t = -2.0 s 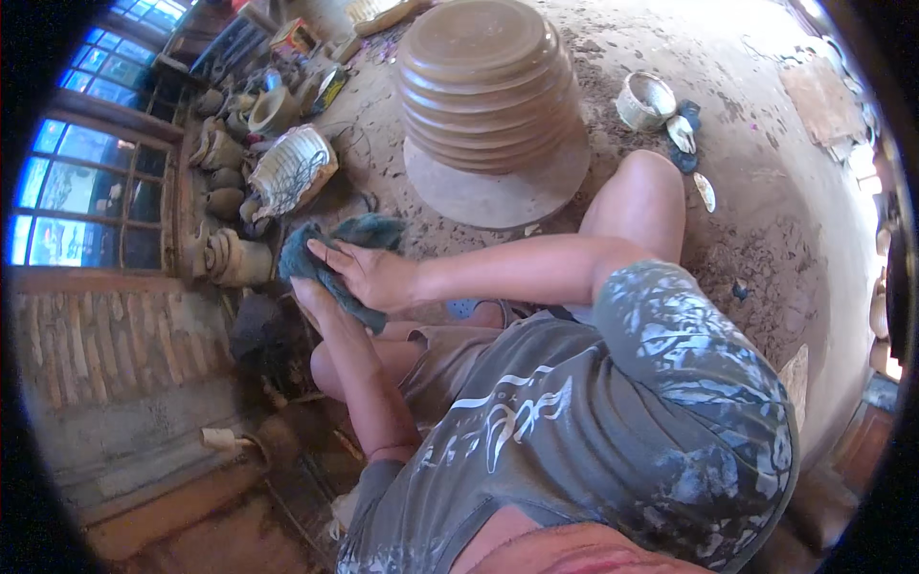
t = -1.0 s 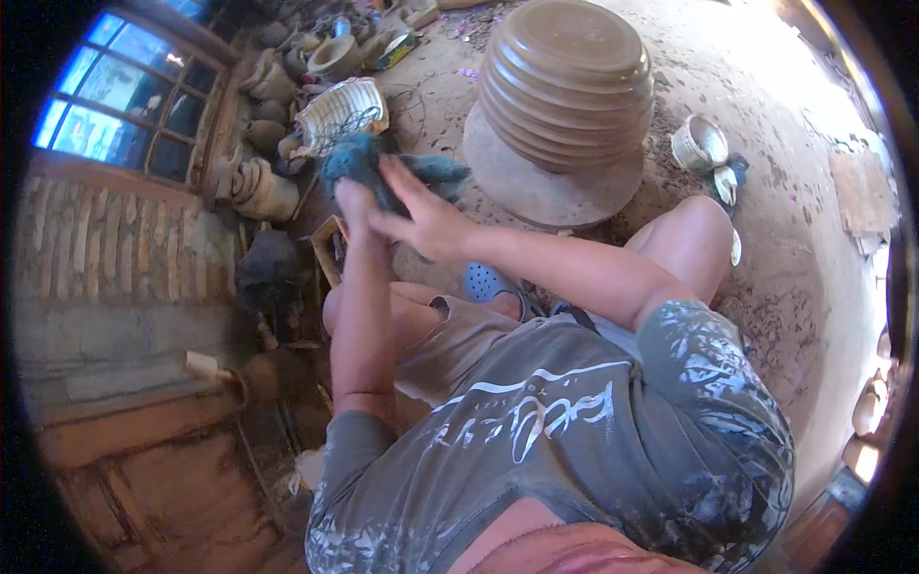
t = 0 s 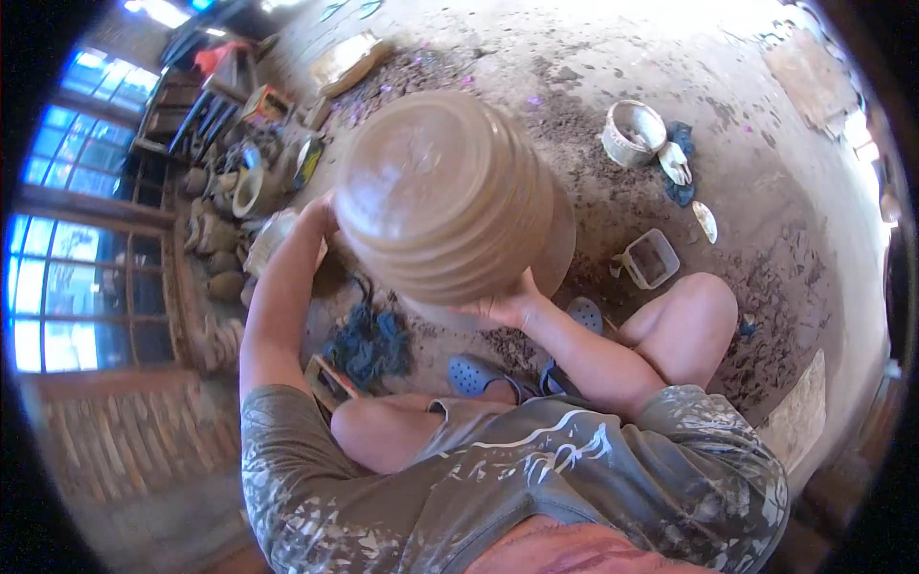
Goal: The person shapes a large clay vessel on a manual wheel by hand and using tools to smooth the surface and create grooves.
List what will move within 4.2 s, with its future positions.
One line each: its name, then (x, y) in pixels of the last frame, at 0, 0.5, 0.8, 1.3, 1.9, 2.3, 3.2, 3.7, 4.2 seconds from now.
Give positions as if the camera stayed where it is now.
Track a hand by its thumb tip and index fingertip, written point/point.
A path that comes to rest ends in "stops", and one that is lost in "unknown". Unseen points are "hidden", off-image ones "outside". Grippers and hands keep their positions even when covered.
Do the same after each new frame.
large ribbed clay vessel: (442, 198) (448, 213) (447, 213) (420, 219) (396, 166) (432, 185) (449, 207) (460, 198) (460, 198)
round manual pottery wheel: (553, 251) (553, 251) (553, 251) (553, 251) (553, 251) (553, 251) (553, 251) (553, 251) (490, 270)
left hand: (390, 178)/(389, 185) (449, 170)/(437, 168) (450, 167)/(437, 163) (416, 91)/(409, 97) (340, 213)/(308, 127) (377, 193)/(362, 73) (406, 232)/(385, 156) (348, 209)/(343, 185) (457, 312)/(426, 269)
right hand: (511, 238)/(459, 250) (507, 240)/(470, 253) (507, 234)/(471, 247) (510, 136)/(472, 152) (483, 88)/(449, 31) (522, 82)/(497, 51) (507, 195)/(486, 109) (618, 131)/(612, 122) (621, 132)/(609, 140)

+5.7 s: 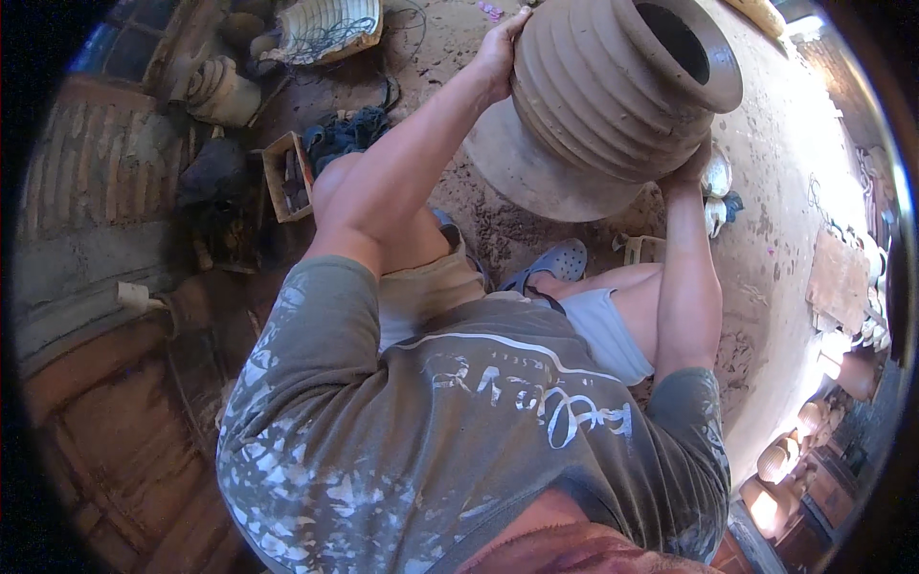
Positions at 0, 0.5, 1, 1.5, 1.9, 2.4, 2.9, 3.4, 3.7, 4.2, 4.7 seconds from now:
round manual pottery wheel: (543, 178) (543, 178) (565, 173) (596, 171) (567, 158) (573, 162) (565, 165) (564, 172) (574, 173) (552, 168) (559, 177)
small lump of clay: hidden hidden hidden hidden hidden hidden hidden (690, 370) (732, 318) (674, 248) (562, 261)
left hand: (532, 11)/(562, 24) (514, 17)/(542, 29) (489, 119)/(474, 82) (483, 168)/(470, 114) (455, 157)/(446, 107) (469, 190)/(452, 132) (473, 200)/(459, 163) (505, 229)/(486, 172) (544, 259)/(542, 213) (508, 240)/(509, 178) (582, 239)/(566, 268)
right hand: (706, 117)/(678, 91) (697, 112)/(667, 88) (763, 195)/(756, 190) (660, 378)/(660, 376) (668, 406)/(668, 411) (676, 398)/(680, 397) (679, 371)/(678, 372) (709, 367)/(708, 360) (752, 318)/(747, 307) (686, 249)/(679, 237) (574, 268)/(582, 253)

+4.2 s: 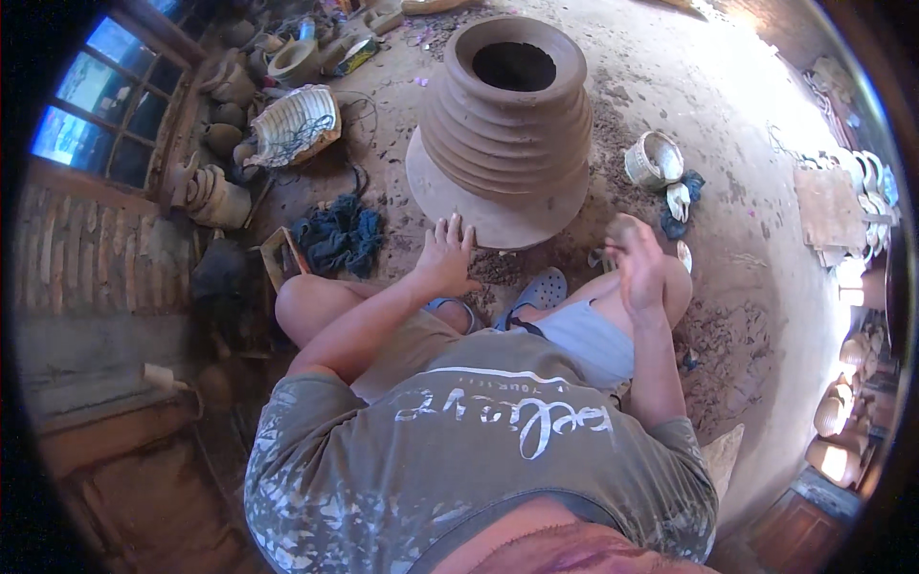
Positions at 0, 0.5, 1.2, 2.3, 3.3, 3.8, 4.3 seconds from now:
large ribbed clay vessel: (507, 106) (507, 106) (507, 106) (524, 130) (544, 126) (558, 111) (558, 111)
small lump of clay: (620, 234) (515, 279) (470, 192) (543, 80) (556, 67) (546, 86) (512, 230)
left hand: (478, 281)/(465, 226) (526, 254)/(526, 286) (482, 191)/(484, 200) (569, 93)/(548, 75) (581, 79)/(540, 48) (580, 121)/(555, 84) (527, 240)/(519, 249)
right hand: (631, 230)/(621, 222) (527, 281)/(530, 266) (552, 240)/(556, 221) (545, 192)/(566, 200) (558, 195)/(565, 169) (527, 227)/(542, 192) (532, 255)/(538, 228)

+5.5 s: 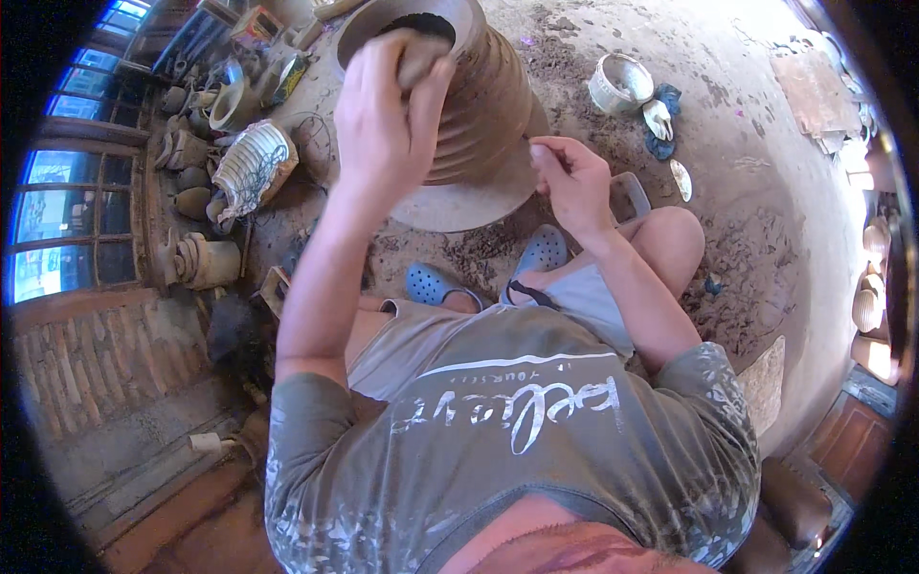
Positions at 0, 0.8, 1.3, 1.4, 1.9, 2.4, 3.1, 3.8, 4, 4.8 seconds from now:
large ribbed clay vessel: (457, 89) (442, 100) (448, 94) (449, 96) (454, 94) (462, 94) (438, 86) (438, 86) (438, 86) (438, 99)
small lump of clay: (419, 57) (447, 40) (449, 31) (450, 29) (461, 20) (452, 16) (455, 77) (457, 152) (392, 23) (413, 40)
left hand: (444, 66)/(423, 51) (468, 45)/(445, 37) (475, 37)/(442, 24) (476, 30)/(444, 28) (484, 21)/(439, 23) (473, 19)/(434, 22) (496, 204)/(490, 226) (471, 147)/(467, 162) (414, 26)/(391, 22) (439, 39)/(423, 37)
right hand: (534, 153)/(532, 145) (491, 148)/(509, 144) (539, 99)/(537, 79) (531, 127)/(525, 97) (502, 164)/(502, 125) (461, 216)/(459, 170) (504, 247)/(507, 221) (548, 187)/(548, 168) (534, 162)/(535, 142) (480, 139)/(503, 134)

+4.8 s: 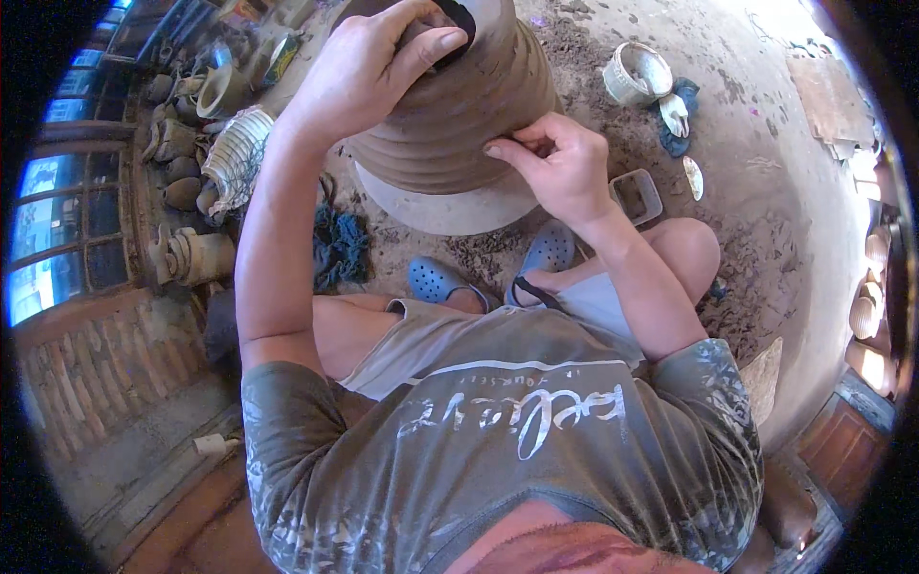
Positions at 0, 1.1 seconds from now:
large ribbed clay vessel: (448, 98) (466, 88)
small lump of clay: (422, 32) (452, 6)
left hand: (455, 33)/(433, 27) outside/(434, 1)
right hand: (496, 147)/(521, 141) (516, 170)/(523, 116)

